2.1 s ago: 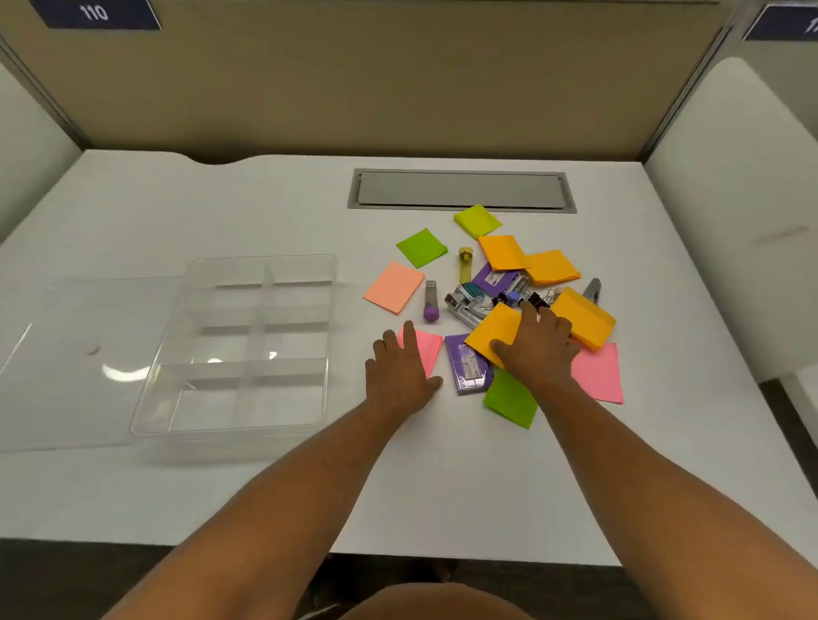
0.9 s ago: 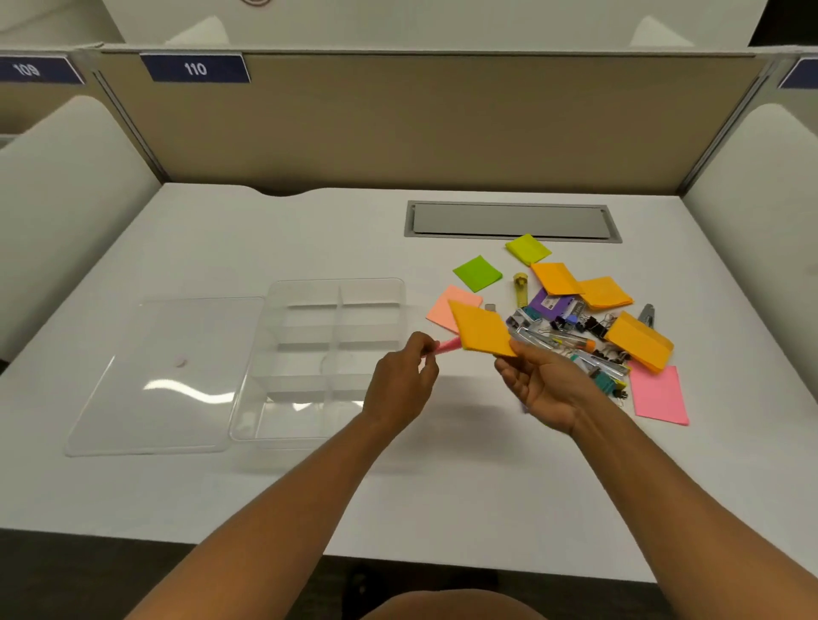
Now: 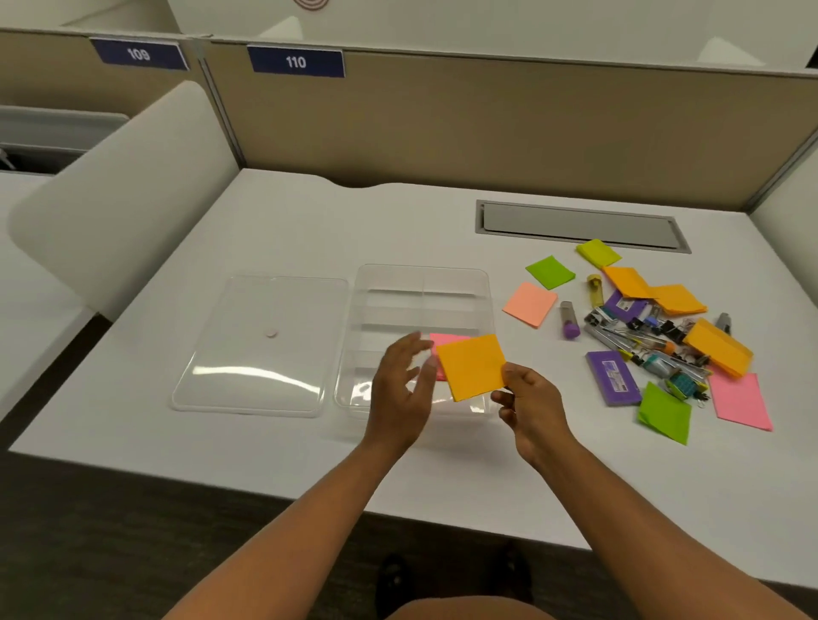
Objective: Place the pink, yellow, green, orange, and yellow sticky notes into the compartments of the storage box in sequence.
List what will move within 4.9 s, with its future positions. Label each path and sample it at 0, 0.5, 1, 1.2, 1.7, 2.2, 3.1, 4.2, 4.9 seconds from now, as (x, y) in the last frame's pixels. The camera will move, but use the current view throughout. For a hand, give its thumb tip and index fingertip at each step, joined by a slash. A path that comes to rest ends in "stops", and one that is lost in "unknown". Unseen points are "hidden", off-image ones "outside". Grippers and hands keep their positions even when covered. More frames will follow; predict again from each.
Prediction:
pink sticky note pad: (441, 348) (408, 392) (382, 400) (386, 403) (389, 405) (389, 405) (389, 405) (389, 405) hidden
orange sticky note pad: (473, 366) (402, 366) (386, 379) stops
salmon sticky note pad: (530, 303) (530, 303) (530, 303) (530, 303) (530, 303) (530, 303) (541, 313) (554, 329) (492, 402)
green sticky note pad: (665, 412) (665, 412) (665, 412) (665, 412) (665, 412) (665, 412) (664, 438) (601, 366) (508, 376)
left hand: (435, 357)/(430, 336) (365, 352)/(362, 344) (337, 372)/(338, 353) (337, 369)/(334, 354) (347, 360)/(341, 348) (504, 350)/(506, 340) (554, 330)/(548, 317) (553, 318)/(549, 319) (502, 356)/(502, 370)
right hand: (505, 368)/(497, 368) (431, 370)/(422, 375) (406, 384)/(404, 399) (406, 378)/(418, 396) (468, 372)/(465, 383) (597, 380)/(593, 381) (681, 421)/(693, 404) (634, 362)/(623, 355) (536, 370)/(537, 359)

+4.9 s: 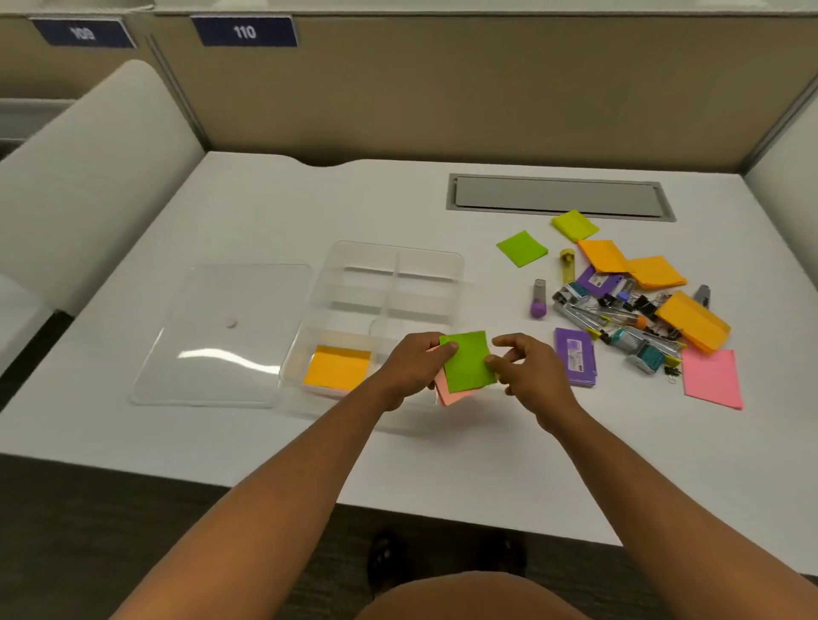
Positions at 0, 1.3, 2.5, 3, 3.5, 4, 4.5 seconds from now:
salmon sticky note pad: (450, 387) (338, 387) (314, 365) stops
green sticky note pad: (467, 360) (340, 365) (334, 367) stops
left hand: (452, 341)/(455, 355) (292, 357)/(301, 350) (369, 336)/(382, 334) (505, 338)/(521, 337) (625, 334)/(635, 334) (685, 322)/(675, 313) (693, 322)/(672, 296)
right hand: (490, 354)/(494, 342) (358, 370)/(352, 378) (415, 353)/(411, 362) (562, 364)/(556, 367) (691, 372)/(695, 364) (708, 378)/(744, 375) (736, 387)/(742, 393)

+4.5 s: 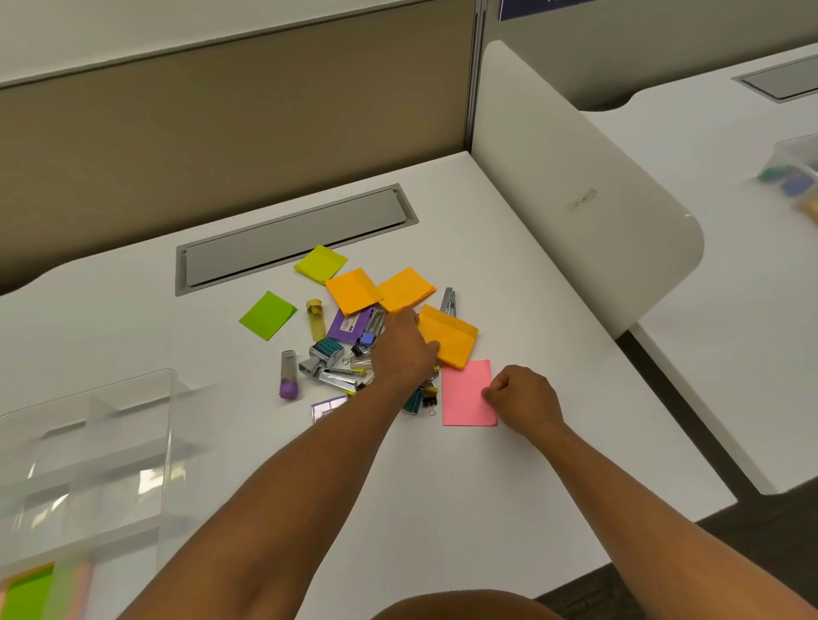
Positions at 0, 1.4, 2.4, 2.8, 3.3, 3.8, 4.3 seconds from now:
orange sticky note pad: (447, 336) (348, 396) (86, 530) outside (6, 575) outside outside
pink sticky note pad: (468, 392) (448, 439) (186, 499) (79, 559) (22, 589) (19, 615) (31, 618)
left hand: (437, 341)/(414, 318) (331, 407)/(339, 412) (70, 539)/(109, 527) outside/(11, 607) outside outside outside
right hand: (492, 391)/(497, 397) (455, 446)/(478, 428) (191, 496)/(210, 494) (103, 557)/(119, 516) (31, 600)/(46, 562) (34, 606)/(32, 579) (28, 596)/(37, 574)

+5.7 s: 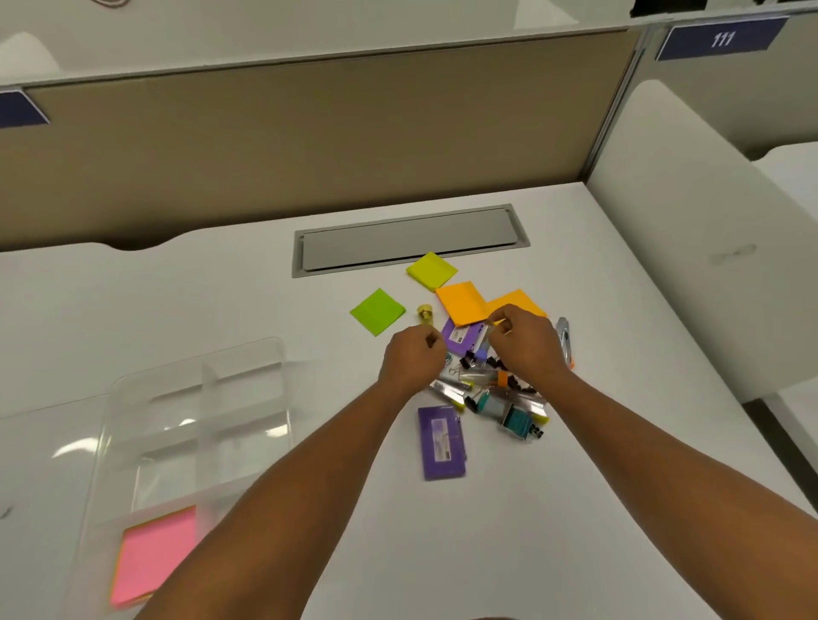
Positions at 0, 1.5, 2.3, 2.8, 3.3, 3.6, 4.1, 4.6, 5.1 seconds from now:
orange sticky note pad: (463, 303) (418, 312) (324, 367) (294, 389) (219, 418) (203, 452) (168, 516) (143, 579) (147, 573)
orange sticky note pad with curled sheet: (515, 304) (488, 321) (361, 386) (326, 434) (282, 414) (213, 449) (152, 502) (124, 569) (129, 567)
left hand: (437, 340)/(441, 344) (423, 332)/(426, 341) (328, 384)/(339, 378) (295, 422)/(296, 420) (207, 448)/(220, 438) (211, 480)/(211, 463) (114, 515)/(122, 498) (44, 569)/(63, 574) (49, 561)/(67, 564)
right hand: (500, 329)/(492, 321) (520, 305)/(517, 294) (391, 416)/(394, 409) (337, 408)/(345, 369) (316, 431)/(317, 425) (255, 472)/(261, 464) (187, 508)/(186, 511) (168, 554)/(173, 558) (150, 544)/(184, 528)

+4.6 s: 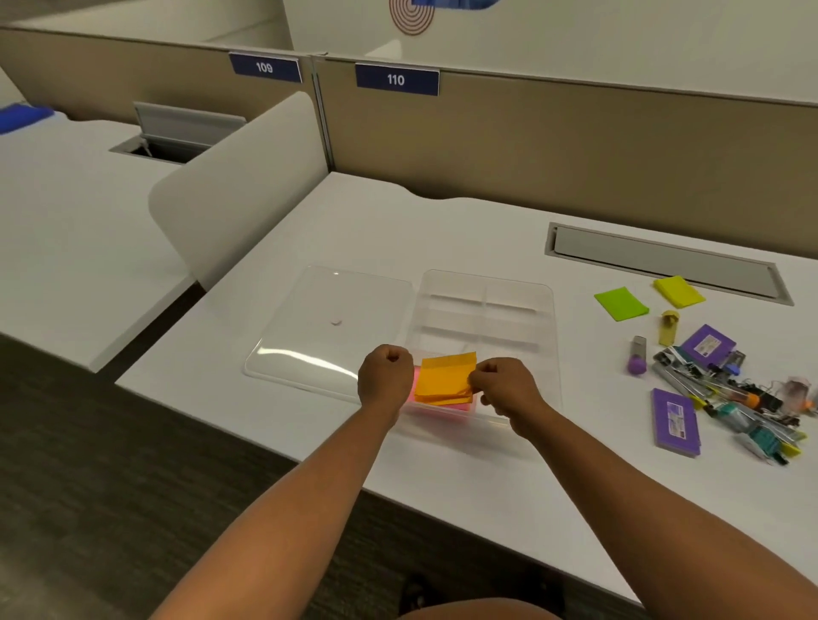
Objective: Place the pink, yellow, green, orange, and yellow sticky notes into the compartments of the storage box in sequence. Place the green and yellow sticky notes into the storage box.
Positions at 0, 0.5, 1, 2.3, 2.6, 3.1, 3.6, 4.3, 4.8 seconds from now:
green sticky note pad: (621, 303) (621, 303) (621, 303) (627, 300) (621, 306) (625, 315) (644, 317) (569, 347) (506, 347)
yellow sticky note pad: (679, 291) (679, 291) (679, 291) (679, 291) (678, 287) (677, 292) (700, 292) (602, 341) (534, 346)
left hand: (400, 353)/(409, 362) (404, 350)/(412, 357) (459, 336)/(467, 333) (636, 308)/(622, 291) (634, 313)/(613, 293) (620, 305)/(614, 292) (634, 298)/(636, 296) (580, 312)/(591, 314) (519, 308)/(517, 322)
right hand: (475, 383)/(472, 388) (458, 373)/(471, 377) (511, 357)/(510, 368) (683, 312)/(681, 307) (685, 292)/(703, 293) (700, 296)/(707, 293) (735, 288)/(726, 292) (624, 311)/(615, 313) (561, 323)/(555, 329)

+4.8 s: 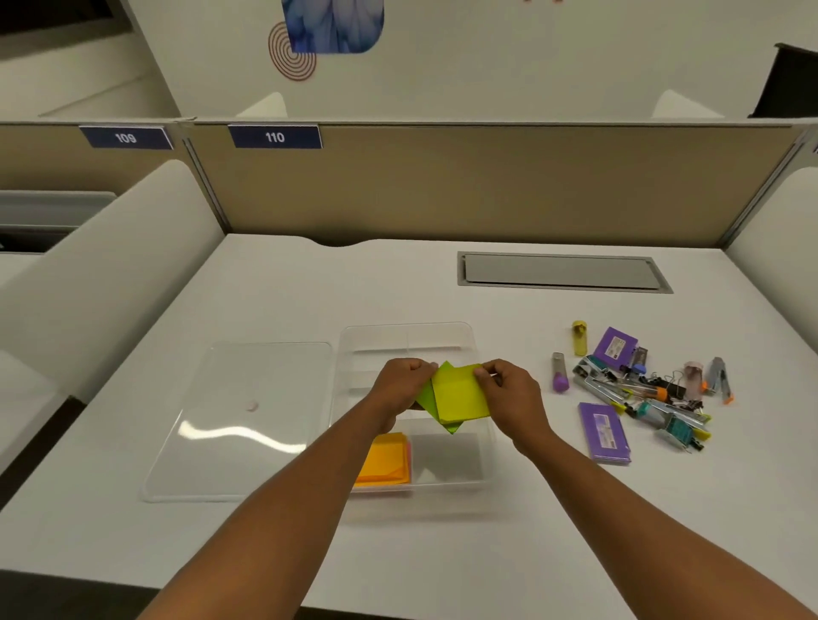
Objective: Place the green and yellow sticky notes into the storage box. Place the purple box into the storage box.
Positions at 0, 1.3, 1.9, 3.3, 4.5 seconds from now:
green sticky note pad: (432, 401) (375, 476) (377, 482) (377, 482) hidden
yellow sticky note pad: (460, 392) (379, 447) (375, 457) stops
flat purple box: (605, 432) (605, 432) (605, 432) (597, 431) (670, 392)
left hand: (436, 359)/(438, 372) (345, 387)/(356, 386) (368, 389)/(379, 390) (565, 367)/(567, 367) (631, 358)/(602, 336)
right hand: (480, 366)/(476, 371) (397, 423)/(393, 426) (399, 424)/(410, 428) (587, 433)/(613, 412) (668, 383)/(659, 385)

